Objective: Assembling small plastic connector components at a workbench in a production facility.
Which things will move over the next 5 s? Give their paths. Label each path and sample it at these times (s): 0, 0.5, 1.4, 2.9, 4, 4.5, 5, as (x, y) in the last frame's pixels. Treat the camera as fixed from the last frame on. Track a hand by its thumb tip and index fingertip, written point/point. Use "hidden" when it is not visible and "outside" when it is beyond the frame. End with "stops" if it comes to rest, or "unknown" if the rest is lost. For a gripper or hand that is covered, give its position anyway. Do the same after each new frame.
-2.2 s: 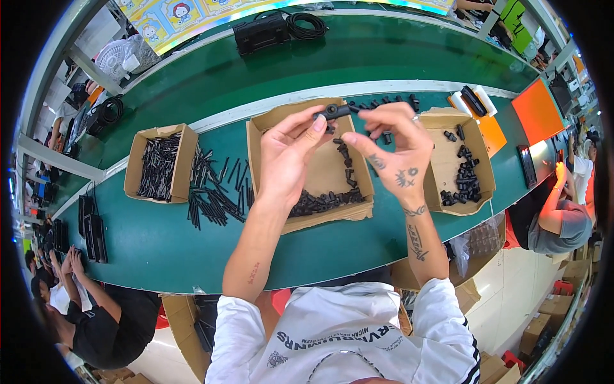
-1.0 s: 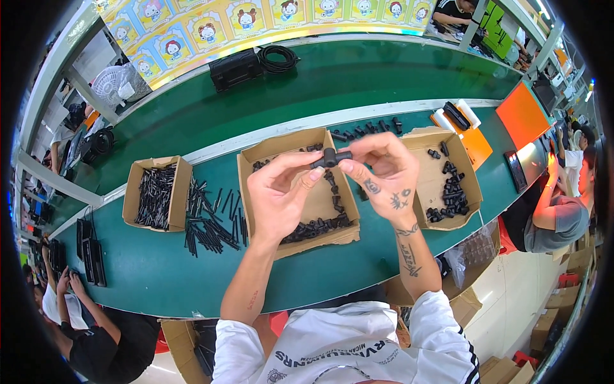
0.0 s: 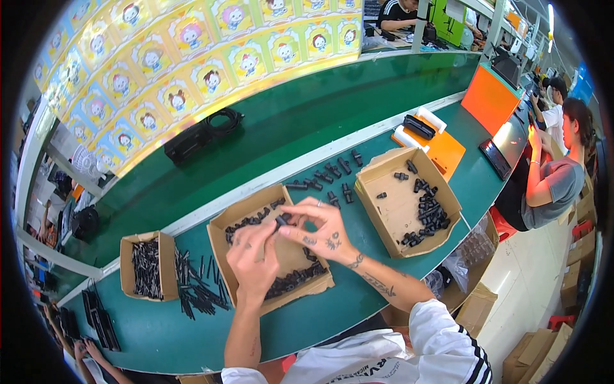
black plastic T-connector: (282, 222) (300, 230) (296, 248) (325, 231) stops
black plastic T-connector: hidden hidden hidden hidden (287, 202) (260, 209) (261, 203)
left hand: (271, 233)/(272, 224) (288, 244)/(289, 227) (281, 223)/(300, 232) (268, 282)/(277, 273) (253, 229)/(257, 224) (249, 224)/(248, 208) (243, 222)/(253, 212)
right hand: (282, 232)/(282, 208) (294, 241)/(295, 213) (308, 260)/(287, 229) (409, 236)/(407, 226) (290, 212)/(284, 193) (264, 216)/(262, 198) (263, 208)/(256, 194)

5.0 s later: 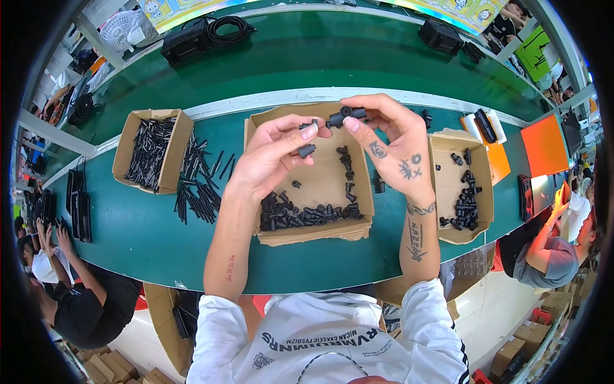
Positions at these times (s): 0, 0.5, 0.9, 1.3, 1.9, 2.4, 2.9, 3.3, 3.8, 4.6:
black plastic T-connector: (345, 115) (329, 142) (323, 140) (327, 130) (335, 123) (329, 119) (333, 116) (335, 126) (346, 152) (349, 136)
small black plastic nozzle insert: (309, 126) hidden hidden hidden (321, 126) (317, 122) (319, 119) (320, 128) (332, 149) (333, 136)
small black plastic nozzle insert: (305, 151) (318, 167) (318, 165) (319, 162) (315, 155) (313, 148) (319, 150) (362, 137) (361, 159) (365, 141)
left hand: (311, 128)/(322, 122) (327, 153)/(322, 140) (325, 154)/(320, 140) (326, 143)/(326, 127) (322, 128)/(326, 120) (319, 122)/(320, 118) (316, 123)/(319, 117) (312, 123)/(321, 126) (327, 137)/(332, 150) (332, 140)/(331, 126)
right hand: (345, 122)/(343, 102) (341, 149)/(328, 130) (351, 153)/(325, 131) (356, 145)/(333, 124) (342, 134)/(340, 119) (328, 154)/(333, 125) (324, 155)/(327, 142) (372, 140)/(371, 125) (369, 156)/(362, 149) (362, 153)/(364, 131)

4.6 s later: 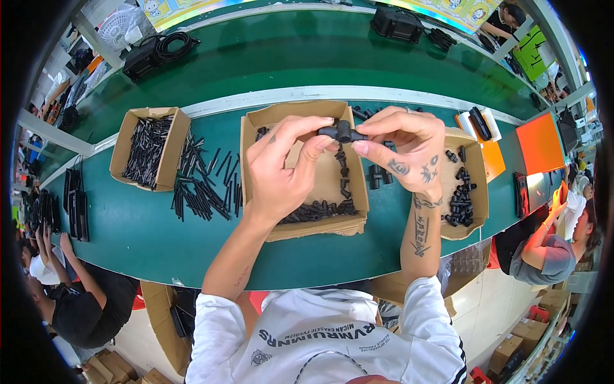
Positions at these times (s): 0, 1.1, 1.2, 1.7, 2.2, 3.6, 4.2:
black plastic T-connector: (343, 132) (339, 143) (341, 150) (349, 187) (318, 163) (402, 171) (400, 171)
small black plastic nozzle insert: (327, 132) (320, 141) (323, 145) hidden hidden hidden hidden
small black plastic nozzle insert: (359, 136) (352, 152) (353, 160) (355, 203) (322, 183) hidden hidden
left hand: (327, 136)/(326, 122) (317, 141)/(321, 131) (318, 147)/(322, 137) (334, 158)/(316, 138) (298, 120)/(330, 141) (368, 168)/(353, 173) (356, 189)/(346, 174)
right hand: (356, 149)/(358, 127) (349, 161)/(353, 139) (350, 175)/(351, 144) (347, 220)/(334, 166) (318, 202)/(317, 162) (415, 179)/(398, 154) (409, 180)/(402, 158)

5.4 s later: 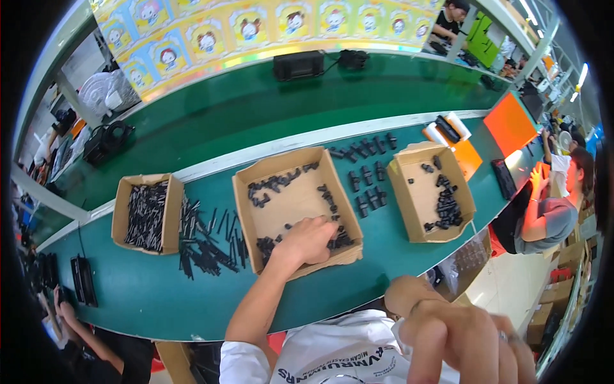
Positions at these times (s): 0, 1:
right hand: (464, 367)/(458, 366) (506, 336)/(502, 345)

